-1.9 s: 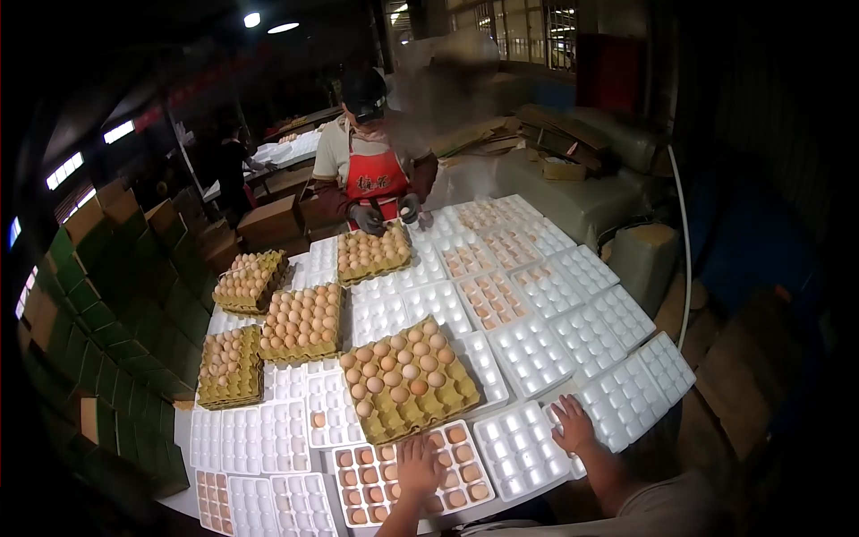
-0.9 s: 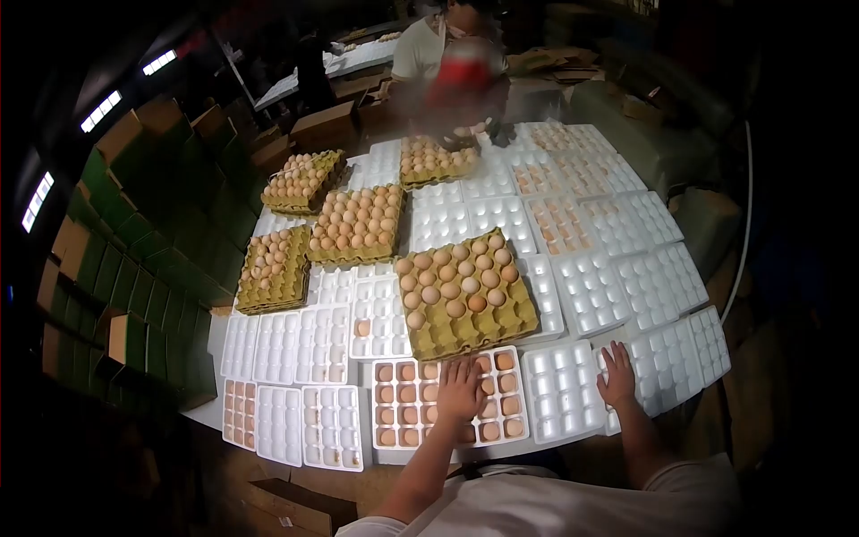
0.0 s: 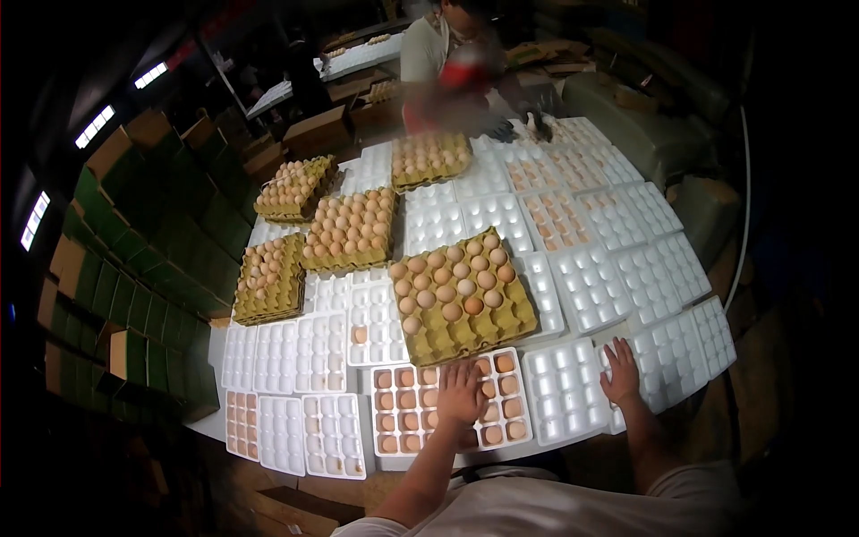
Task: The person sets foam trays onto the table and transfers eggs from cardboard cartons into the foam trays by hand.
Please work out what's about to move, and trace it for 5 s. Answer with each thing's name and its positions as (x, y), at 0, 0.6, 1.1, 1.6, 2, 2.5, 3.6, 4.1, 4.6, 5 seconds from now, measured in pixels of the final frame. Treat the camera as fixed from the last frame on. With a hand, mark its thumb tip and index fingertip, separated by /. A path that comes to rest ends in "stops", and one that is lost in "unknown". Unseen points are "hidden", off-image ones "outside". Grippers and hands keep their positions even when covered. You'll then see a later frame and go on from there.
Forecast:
pale brown egg: (411, 325) (411, 325) (411, 325) (411, 325) (411, 325) (411, 325) (412, 313) (424, 324) (436, 335) (543, 427)
pale brown egg: (493, 298) (493, 298) (493, 298) (493, 298) (493, 298) (493, 298) (519, 284) (562, 375) (594, 455) (591, 416)
brown egg: (451, 310) (451, 310) (451, 310) (451, 310) (451, 310) (451, 310) (451, 310) (454, 318) (457, 327) (499, 365)
dark brown egg: (472, 305) (472, 305) (472, 305) (472, 305) (472, 305) (472, 305) (472, 305) (474, 301) (599, 434) (602, 409)
left hand: (479, 389)/(476, 365) (480, 391)/(475, 368) (479, 391)/(473, 367) (479, 390)/(474, 367) (478, 389)/(473, 366) (478, 387)/(474, 364) (420, 319)/(401, 296) (458, 307)/(453, 300) (461, 332)/(439, 328) (549, 427)/(546, 421)
right hand: (603, 375)/(607, 347) (630, 344)/(631, 278) outside/(749, 483) unknown

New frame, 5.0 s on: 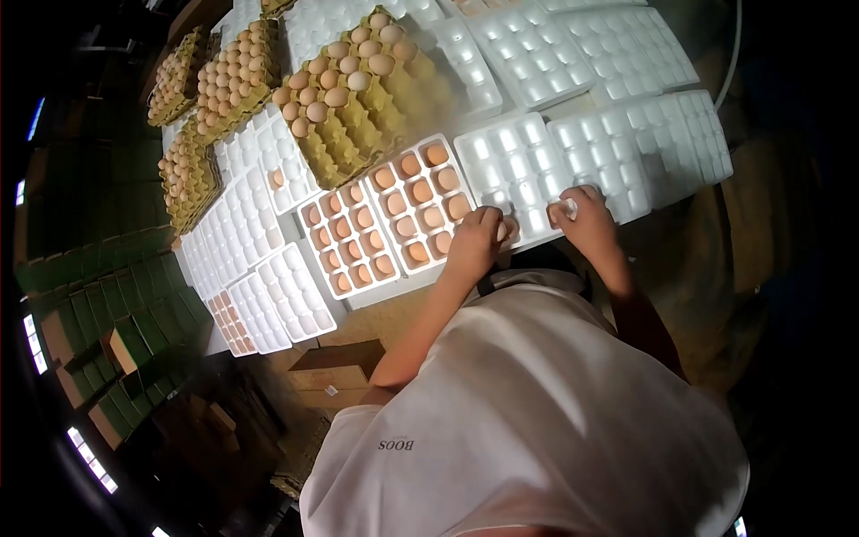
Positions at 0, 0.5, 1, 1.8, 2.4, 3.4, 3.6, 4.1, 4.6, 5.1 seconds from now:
brown egg: (422, 164) (494, 199) stops
dark brown egg: (569, 207) (548, 181) stops
brown egg: (403, 51) (403, 51) (401, 50) (388, 63) (506, 92) (537, 153) stops
pale brown egg: (380, 64) (380, 64) (380, 64) (379, 65) (495, 68) (523, 124) stops
brown egg: (317, 111) (317, 111) (317, 111) (312, 112) hidden (473, 146) stops
whitish egg: (357, 81) (357, 81) (357, 81) (357, 81) (357, 81) (357, 81) (357, 81) (386, 65) (500, 136) (500, 136)
brown egg: (336, 97) (336, 97) (336, 97) (336, 97) (336, 97) hidden hidden hidden (520, 189) (521, 189)
left hand: (505, 232)/(499, 224) (483, 216)/(479, 205) (307, 125)/(301, 107) (273, 119)/(277, 106) (316, 116)/(311, 107) (439, 155)/(435, 135) (339, 121)/(323, 94) (343, 96)/(336, 89) (525, 199)/(525, 183) (315, 129)/(299, 112)
right hand: (559, 211)/(565, 198) (557, 176)/(556, 159) (407, 54)/(393, 49) (386, 67)/(377, 57) (502, 64)/(478, 65) (511, 115)/(508, 102) (397, 83)/(386, 66) (377, 74)/(372, 54) (516, 115)/(515, 103) (397, 50)/(382, 32)

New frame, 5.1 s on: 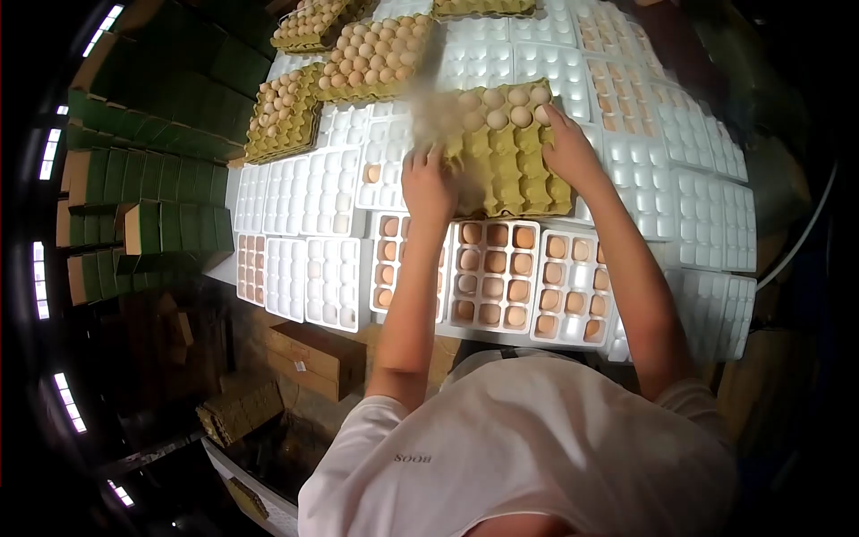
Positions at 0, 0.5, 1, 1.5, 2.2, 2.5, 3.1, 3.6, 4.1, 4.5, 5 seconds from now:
pale brown egg: (542, 114) (545, 110) (578, 154) (612, 208) (628, 308) (647, 367) (655, 345) hidden hidden hidden hidden
pale brown egg: (521, 115) (521, 115) (519, 118) (589, 189) (578, 276) (578, 276) (578, 276) (578, 276) (578, 276) hidden hidden
brown egg: hidden hidden hidden (454, 183) (551, 322) (590, 319) hidden hidden hidden hidden hidden
pale brown egg: (448, 123) (448, 123) (459, 146) (471, 173) hidden hidden (571, 329) (571, 329) hidden hidden hidden
brown egg: (471, 121) (471, 121) (471, 121) (471, 121) (471, 121) (471, 121) (471, 121) (471, 121) (473, 121) (443, 115) (449, 115)
pale brown egg: (540, 94) (540, 94) (540, 94) (540, 94) (540, 94) (540, 94) (540, 94) (540, 94) (540, 94) (510, 98) (513, 100)
pale brown egg: (518, 95) (518, 95) (518, 95) (518, 95) (518, 95) (518, 95) (518, 95) (518, 95) (518, 95) (496, 100) (496, 99)
left hand: (448, 168)/(444, 145) (425, 127)/(425, 116) (452, 128)/(454, 113) (477, 184)/(465, 163) (556, 333)/(560, 317) (592, 328)/(600, 311) (631, 284)/(639, 273) (475, 152)/(474, 126) (469, 130)/(468, 116) (453, 121)/(414, 89) (456, 126)/(421, 97)
right hand: (549, 139)/(544, 114) (549, 116)/(545, 103) (524, 111)/(520, 110) (586, 200)/(599, 184) (618, 309)/(627, 301) (640, 368)/(646, 363) (648, 348)/(659, 339) (582, 155)/(578, 131) (541, 100)/(533, 84) (492, 102)/(495, 85) (490, 103)/(491, 86)

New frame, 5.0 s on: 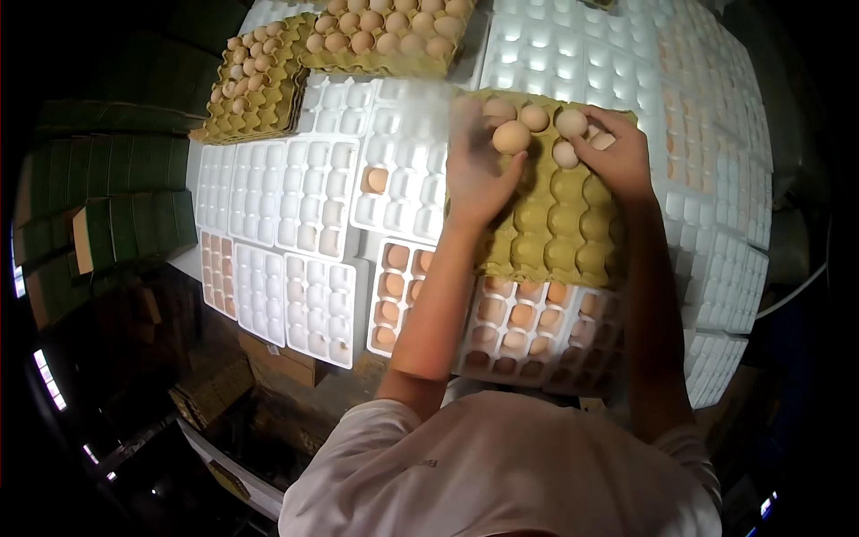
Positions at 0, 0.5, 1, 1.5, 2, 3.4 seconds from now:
brown egg: (510, 137) (509, 114) (547, 11) (549, 34) (539, 38) (624, 67)
pale brown egg: (601, 140) (603, 165) (599, 166) (606, 169) (602, 167) (661, 225)
pale brown egg: (572, 124) (577, 144) (575, 145) (582, 144) (577, 145) (662, 195)
left hand: (520, 159)/(479, 104) (524, 115)/(495, 88) (557, 5)/outside (548, 29)/(539, 22) (531, 34)/(524, 28) (486, 123)/(482, 108)
right hand: (575, 137)/(578, 110) (578, 155)/(591, 136) (578, 157)/(595, 135) (590, 158)/(608, 138) (583, 156)/(599, 136) (681, 196)/(670, 185)

